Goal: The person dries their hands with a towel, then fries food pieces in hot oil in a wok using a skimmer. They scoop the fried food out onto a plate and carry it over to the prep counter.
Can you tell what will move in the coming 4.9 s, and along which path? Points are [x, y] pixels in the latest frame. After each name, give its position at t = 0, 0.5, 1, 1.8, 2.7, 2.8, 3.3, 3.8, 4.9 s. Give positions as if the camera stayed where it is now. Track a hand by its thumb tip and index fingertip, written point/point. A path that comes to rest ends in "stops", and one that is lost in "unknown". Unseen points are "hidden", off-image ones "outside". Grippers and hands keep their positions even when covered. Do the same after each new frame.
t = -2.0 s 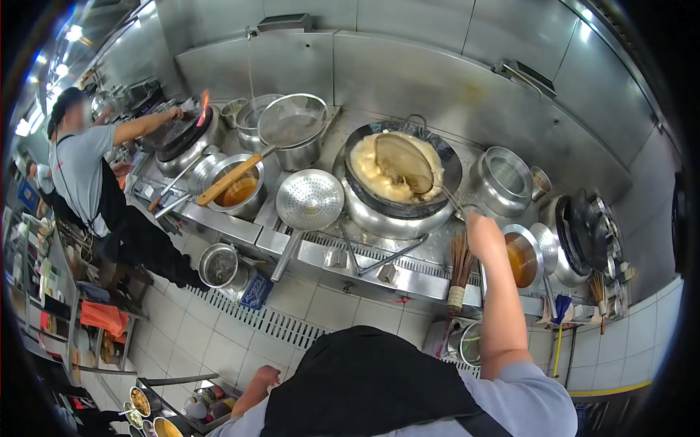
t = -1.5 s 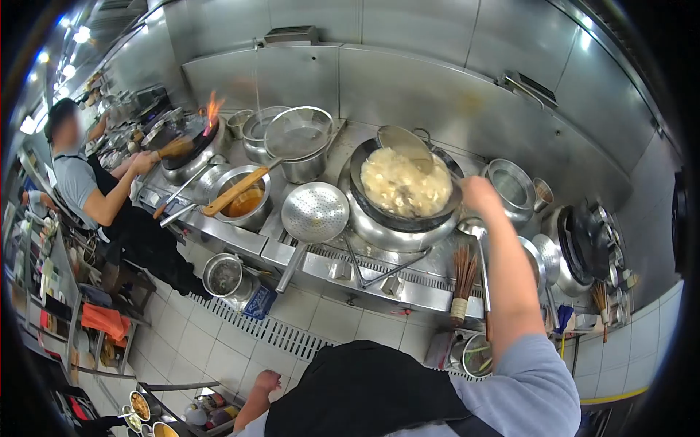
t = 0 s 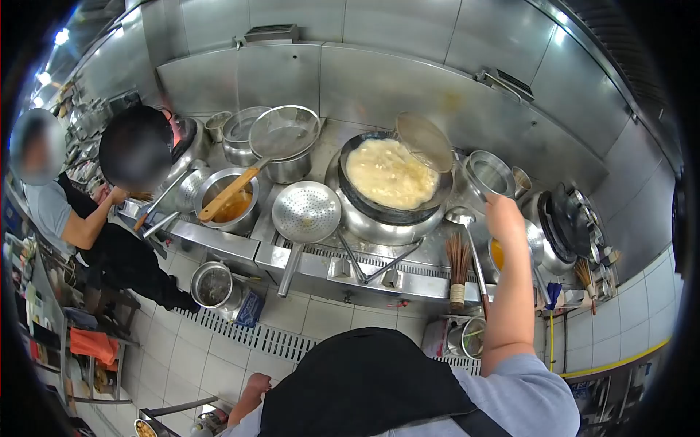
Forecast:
fine mesh skimmer with metal handle: [424, 143] [414, 144] [442, 135] [412, 152] [391, 124] [383, 140] [405, 157] [381, 158] [399, 165]
right hand: [487, 207]/[484, 202] [481, 213]/[478, 209] [488, 186]/[486, 186] [461, 213]/[460, 210] [453, 186]/[452, 182] [437, 194]/[436, 191] [451, 194]/[449, 194] [442, 210]/[439, 207] [410, 265]/[409, 253]

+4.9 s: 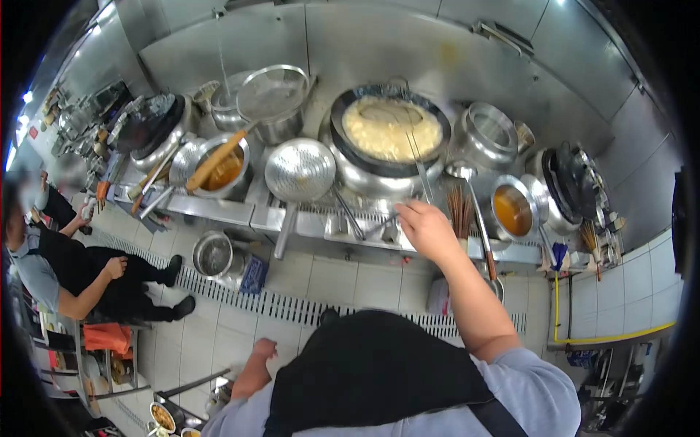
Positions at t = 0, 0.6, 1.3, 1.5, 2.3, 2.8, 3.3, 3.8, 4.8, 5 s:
left hand: [275, 350]/[275, 350] [299, 360]/[297, 354] [325, 379]/[321, 380] [325, 372]/[320, 373] [317, 385]/[315, 381] [312, 382]/[311, 379] [313, 384]/[311, 380] [327, 347]/[320, 344] [381, 279]/[392, 282] [386, 277]/[398, 282]
right hand: [405, 220]/[404, 207] [429, 279]/[432, 273] [449, 305]/[447, 286] [450, 303]/[448, 286] [456, 310]/[460, 299] [461, 309]/[473, 306] [462, 311]/[473, 308] [452, 310]/[464, 308] [451, 320]/[455, 313] [451, 320]/[453, 313]

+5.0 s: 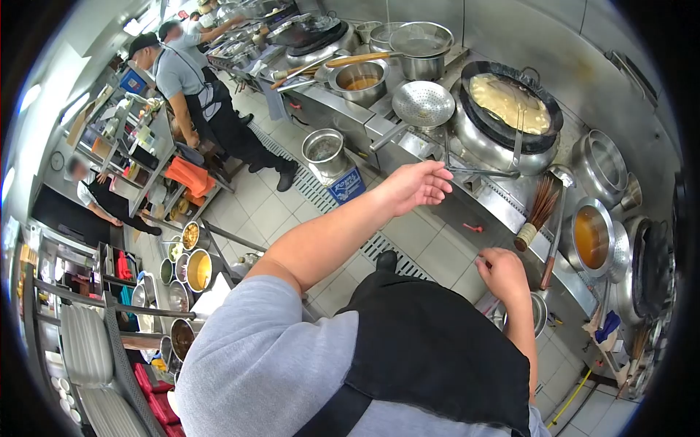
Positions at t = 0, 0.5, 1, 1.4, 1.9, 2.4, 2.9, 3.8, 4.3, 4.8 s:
left hand: [439, 164]/[449, 179] [457, 175]/[460, 185] [461, 156]/[454, 170] [400, 235]/[393, 237] [423, 222]/[420, 223] [463, 273]/[459, 269] [511, 374]/[509, 367] unknown
right hand: [480, 263]/[486, 259] [485, 263]/[490, 259] [562, 247]/[552, 250] [623, 317]/[619, 299] [584, 358]/[577, 359] outside outside unknown

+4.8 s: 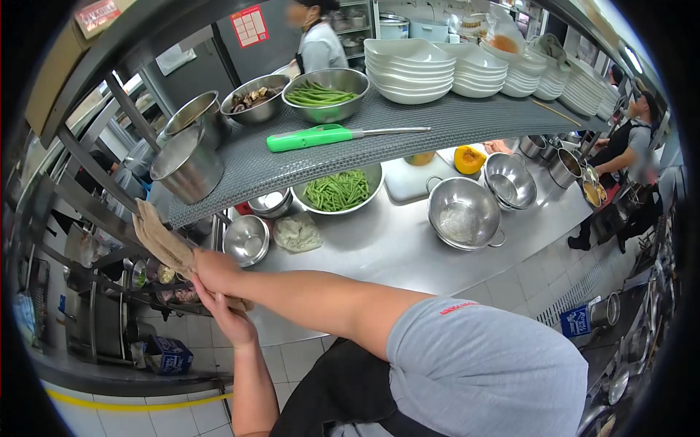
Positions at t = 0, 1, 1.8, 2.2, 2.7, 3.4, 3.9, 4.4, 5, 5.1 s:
brown towel: [172, 249] [179, 241] [171, 246] [179, 249] [175, 245] [181, 250] [184, 247] [185, 243] [184, 254] [186, 250]
left hand: [210, 295]/[192, 275] [188, 277]/[200, 257] [180, 284]/[194, 268] [187, 282]/[195, 267] [190, 286]/[224, 273] [195, 291]/[226, 280] [206, 285]/[229, 287] [215, 286]/[225, 284] [199, 292]/[219, 292] [209, 296]/[228, 295]
right hand: [195, 266]/[200, 261] [224, 294]/[232, 285] [183, 319]/[209, 334] [203, 312]/[228, 328] [184, 296]/[213, 325] [218, 347]/[239, 344] [230, 318]/[228, 308] [224, 325]/[228, 318] [229, 331]/[232, 327] [225, 329]/[227, 322]

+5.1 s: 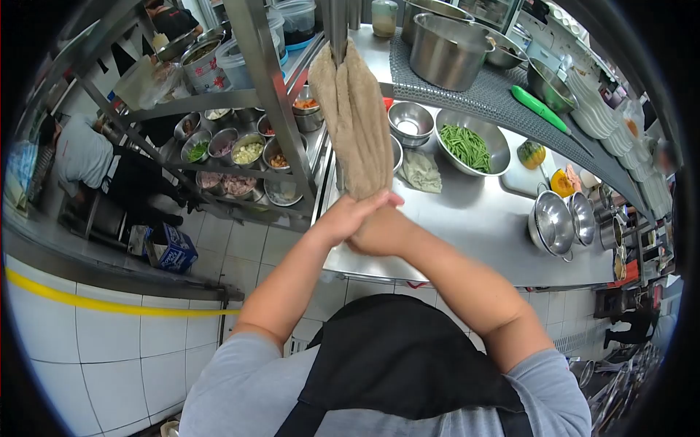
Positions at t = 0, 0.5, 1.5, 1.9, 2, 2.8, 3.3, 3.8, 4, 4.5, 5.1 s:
brown towel: [353, 129] [319, 112] [306, 122] [306, 122] [306, 122] hidden hidden hidden hidden hidden hidden
pale green cloth: [421, 170] [421, 170] [399, 223] [381, 230] [399, 215] [581, 292] hidden hidden hidden hidden hidden
left hand: [389, 195]/[397, 202] [325, 177]/[325, 181] [380, 245]/[380, 242] [369, 245]/[364, 240] [387, 231]/[382, 221] [569, 367]/[575, 365] [581, 339]/[579, 338] [579, 346]/[577, 345] [560, 324]/[557, 322] [577, 341]/[575, 340] [579, 325]/[576, 322]
right hand: [352, 241]/[357, 233] [442, 244]/[452, 249] [473, 320]/[474, 321] [487, 311]/[488, 310] [492, 315]/[493, 313] [547, 355]/[549, 346] [557, 375]/[552, 378] outside outside outside outside

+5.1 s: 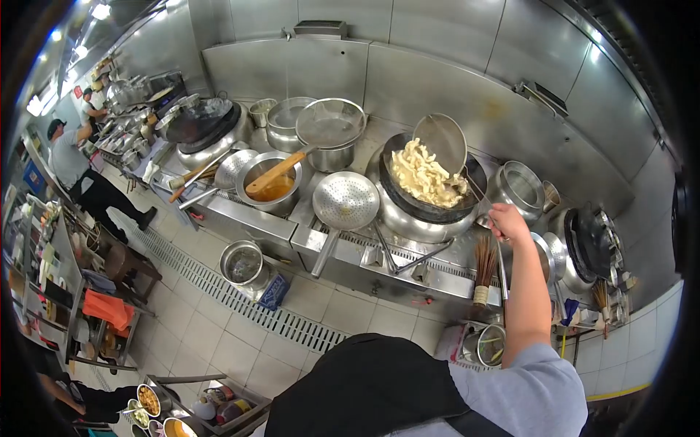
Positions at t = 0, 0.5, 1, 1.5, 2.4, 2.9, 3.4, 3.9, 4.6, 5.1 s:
fine mesh skimmer with metal handle: [441, 144] [432, 156] [437, 146] [452, 141] [445, 153] [436, 158] [463, 141] [451, 152] [483, 149] [440, 165]
left hand: [282, 395]/[281, 397] [271, 373]/[274, 376] [273, 394]/[273, 396] [283, 385]/[282, 387] [287, 397]/[287, 400] [284, 380]/[284, 384] [287, 379]/[285, 381] [283, 391]/[281, 392] [283, 398]/[282, 400] [286, 389]/[283, 389]
right hand: [490, 212]/[490, 216] [478, 214]/[477, 214] [498, 206]/[494, 204] [500, 211]/[497, 209] [496, 187]/[495, 189] [505, 203]/[500, 201] [508, 201]/[505, 198] [498, 196]/[496, 196] [519, 197]/[516, 197] [477, 219]/[479, 221]

